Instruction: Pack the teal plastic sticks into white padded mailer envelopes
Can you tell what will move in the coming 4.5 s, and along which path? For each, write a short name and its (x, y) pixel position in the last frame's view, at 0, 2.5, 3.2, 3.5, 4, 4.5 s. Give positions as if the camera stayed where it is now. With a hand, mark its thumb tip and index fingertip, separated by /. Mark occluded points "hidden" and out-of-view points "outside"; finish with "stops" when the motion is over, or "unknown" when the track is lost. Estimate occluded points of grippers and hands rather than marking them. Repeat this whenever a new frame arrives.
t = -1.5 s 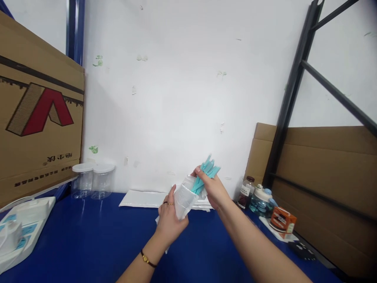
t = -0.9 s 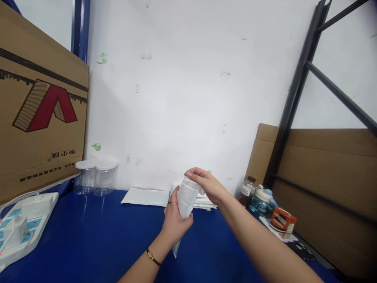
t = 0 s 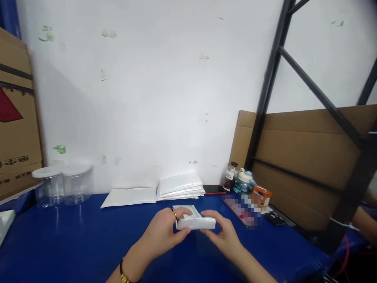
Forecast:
white padded mailer envelope: (193, 219) (131, 193) (150, 191) stops
white padded mailer envelope: (179, 182) (179, 183) (180, 217) (173, 209) (175, 191) (172, 187)
left hand: (188, 228)/(192, 216) (131, 193)/(110, 189) (171, 234)/(174, 199) (162, 221)/(169, 199) (177, 189)/(184, 183) (170, 191)/(182, 177)
right hand: (205, 229)/(203, 219) (193, 175)/(189, 174) (190, 210)/(185, 204) (196, 197)/(195, 192) (194, 196)/(187, 198) (192, 196)/(191, 204)

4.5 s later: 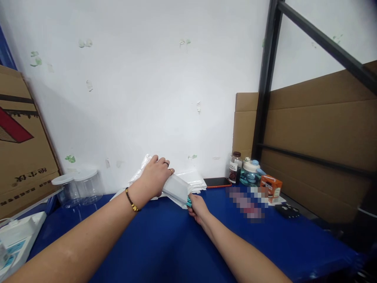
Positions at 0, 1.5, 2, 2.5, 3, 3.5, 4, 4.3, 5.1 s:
white padded mailer envelope: (165, 185) hidden (115, 216) (111, 213) (109, 218) stops
pile of teal plastic sticks: (189, 202) (172, 213) (170, 212) (171, 213) (171, 219) (173, 218) (170, 219) (170, 220) (173, 221)
right hand: (188, 191)/(188, 199) (189, 197)/(192, 205) (189, 199)/(193, 207) (193, 207)/(190, 206) (191, 211)/(189, 211) (188, 202)/(182, 199) (188, 205)/(181, 201) (189, 202)/(184, 201) (189, 204)/(188, 202)

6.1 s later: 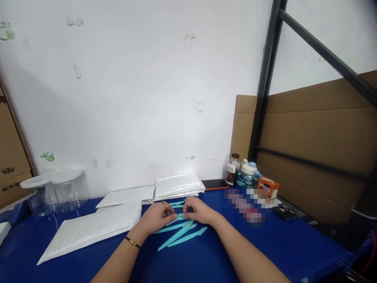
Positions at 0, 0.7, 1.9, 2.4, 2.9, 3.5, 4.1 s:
left hand: (177, 215)/(173, 215) (172, 218)/(170, 216) (165, 208)/(164, 208) (173, 221)/(171, 222) (172, 214)/(169, 212) (164, 212)/(164, 214) (175, 226)/(176, 229)
right hand: (183, 218)/(185, 215) (188, 219)/(189, 216) (187, 207)/(189, 209) (190, 224)/(192, 221) (191, 228)/(192, 223) (195, 208)/(195, 207) (193, 228)/(190, 226)

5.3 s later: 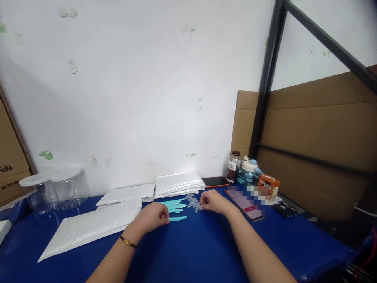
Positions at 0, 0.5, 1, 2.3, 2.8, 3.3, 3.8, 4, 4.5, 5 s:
pile of teal plastic sticks: (174, 206) (169, 209) (179, 222) (175, 228) stops
teal plastic stick: (173, 219) (180, 224) (181, 248) stops
teal plastic stick: hidden hidden hidden hidden hidden hidden (175, 220) (178, 211) (177, 206) (177, 206)
small clear plastic caps: (193, 202) (193, 202) (193, 205) (202, 216) stops
left hand: (167, 222)/(167, 221) (181, 218)/(179, 201) (189, 227)/(185, 209) (174, 220)/(173, 220) (168, 206)/(168, 208) (174, 209)/(174, 210) (169, 221)/(169, 223) (171, 213)/(170, 215) (169, 208)/(168, 210) (170, 207)/(170, 210)
right hand: (203, 208)/(202, 205) (206, 193)/(200, 194) (196, 201)/(187, 196) (196, 204)/(193, 205) (193, 204)/(189, 204) (187, 207)/(182, 207) (198, 210)/(196, 208) (196, 208)/(195, 207) (195, 204)/(192, 203) (190, 206)/(190, 203)

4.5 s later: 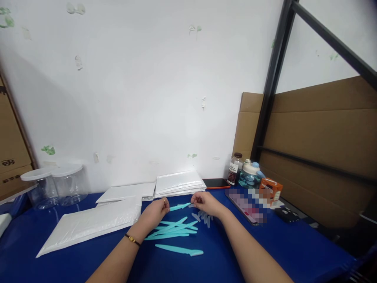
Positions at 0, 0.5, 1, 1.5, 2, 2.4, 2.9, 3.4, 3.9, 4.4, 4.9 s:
teal plastic stick: hidden hidden (178, 222) (176, 208) (177, 207) (178, 206) (173, 202) (177, 205) (177, 205) (177, 208) hidden
left hand: (168, 208)/(168, 211) (170, 207)/(170, 210) (173, 224)/(171, 223) (170, 208)/(171, 212) (171, 207)/(170, 210) (173, 206)/(173, 209) (175, 206)/(174, 210) (171, 203)/(173, 218) (172, 206)/(169, 214) (176, 211)/(176, 206) (176, 224)/(174, 224)
right hand: (195, 206)/(192, 204) (190, 207)/(190, 204) (196, 219)/(196, 217) (193, 207)/(188, 208) (191, 209)/(187, 208) (191, 209)/(189, 206) (193, 203)/(192, 201) (191, 201)/(191, 200) (189, 203)/(190, 201) (188, 206)/(189, 204) (202, 213)/(201, 211)

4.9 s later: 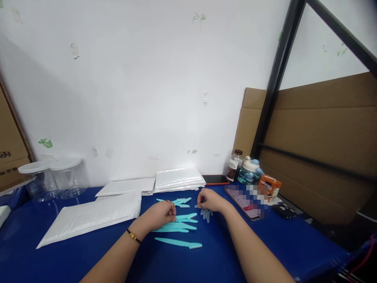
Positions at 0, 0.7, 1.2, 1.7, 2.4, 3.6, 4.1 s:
teal plastic stick: (182, 218) (179, 206) (178, 205) (175, 203) hidden hidden hidden
left hand: (175, 218)/(174, 218) (172, 207)/(170, 208) (170, 206)/(169, 207) (166, 205)/(167, 204) (168, 208)/(169, 210) (168, 200)/(167, 203) (172, 222)/(171, 220)
right hand: (201, 208)/(201, 206) (194, 205)/(194, 204) (195, 204)/(195, 204) (203, 196)/(203, 198) (198, 202)/(198, 201) (201, 197)/(200, 196) (214, 210)/(210, 208)

